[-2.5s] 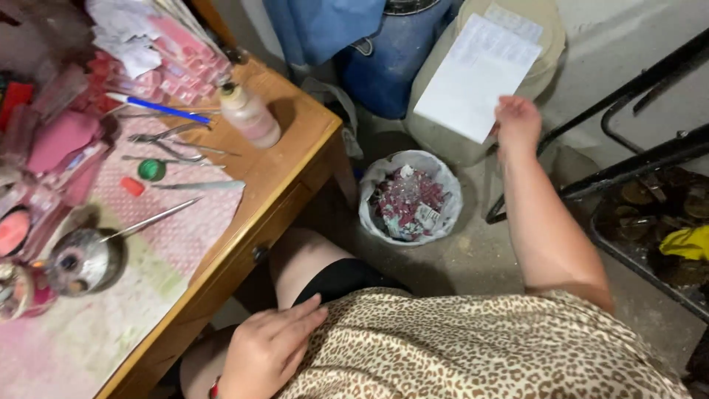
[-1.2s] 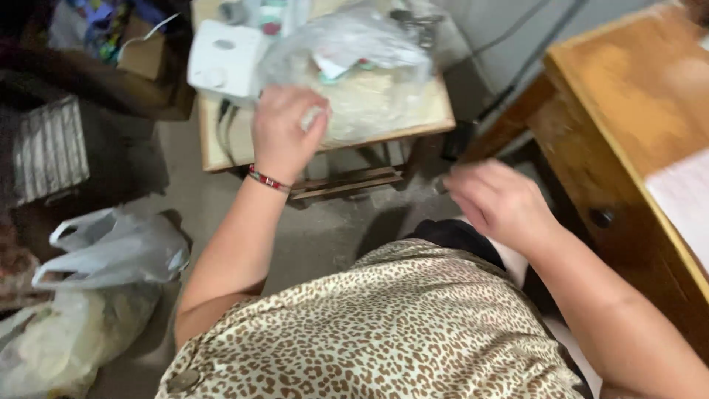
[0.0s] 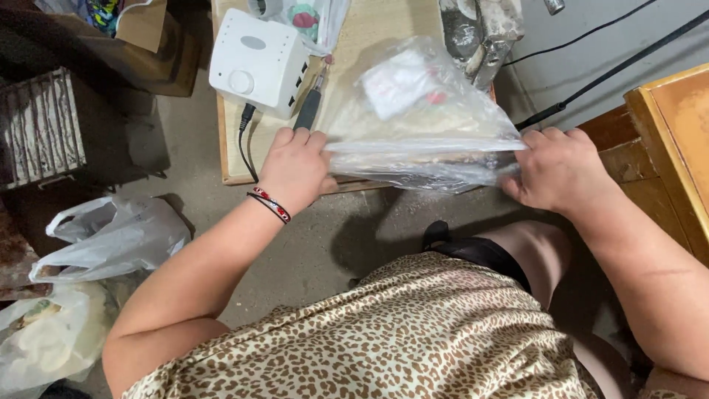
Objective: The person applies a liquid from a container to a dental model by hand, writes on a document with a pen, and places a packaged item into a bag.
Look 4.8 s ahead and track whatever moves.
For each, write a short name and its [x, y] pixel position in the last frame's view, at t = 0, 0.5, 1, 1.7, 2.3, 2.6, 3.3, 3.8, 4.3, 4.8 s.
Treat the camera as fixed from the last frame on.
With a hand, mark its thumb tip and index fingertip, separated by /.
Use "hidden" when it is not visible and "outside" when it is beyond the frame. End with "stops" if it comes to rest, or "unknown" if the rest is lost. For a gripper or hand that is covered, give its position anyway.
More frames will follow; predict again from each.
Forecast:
clear plastic bag with packaged dental item: [415, 116] [410, 128] [405, 112] [372, 120] [401, 114] [404, 115] [411, 121] [406, 125] [393, 119] [404, 119]
left hand: [337, 180]/[317, 160] [352, 130]/[351, 153] [331, 144]/[390, 111] [370, 102]/[347, 92] [394, 87]/[373, 82] [397, 97]/[376, 77] [387, 97]/[385, 105] [380, 99]/[358, 109] [365, 85]/[363, 83] [354, 87]/[362, 103]
right hand: [496, 188]/[530, 161] [461, 208]/[463, 204] [376, 185]/[383, 190] [361, 96]/[363, 84] [395, 81]/[399, 72] [382, 71]/[376, 68] [402, 85]/[392, 72] [391, 106]/[380, 77] [386, 101]/[380, 89] [383, 80]/[383, 84]

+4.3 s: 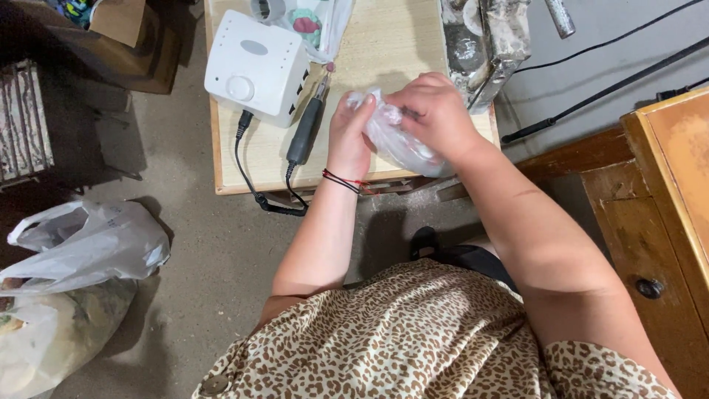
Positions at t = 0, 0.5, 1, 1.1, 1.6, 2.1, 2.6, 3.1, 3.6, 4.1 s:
clear plastic bag with packaged dental item: [399, 135] [411, 136] [415, 131] [416, 129] [416, 127] [410, 129] [409, 129] [410, 131] [411, 133] [390, 213]
left hand: [372, 100]/[367, 96] [361, 102]/[367, 118] [399, 176]/[388, 176] [407, 186]/[397, 185] [410, 185]/[400, 185] [389, 132]/[378, 118] [381, 133]/[379, 116] [377, 135]/[380, 119] [380, 169]/[395, 166] [387, 207]/[409, 196]
right hand: [390, 116]/[386, 104] [389, 95]/[389, 99] [401, 58]/[410, 76] [407, 53]/[417, 68] [394, 92]/[406, 45] [392, 138]/[390, 91] [389, 137]/[390, 94] [389, 139]/[390, 97] [396, 143]/[390, 108] [394, 230]/[368, 195]

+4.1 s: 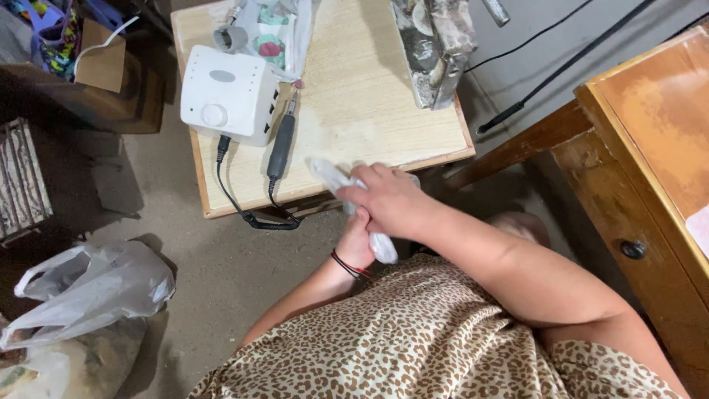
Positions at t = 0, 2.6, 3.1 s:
left hand: [361, 199]/[384, 188] outside outside

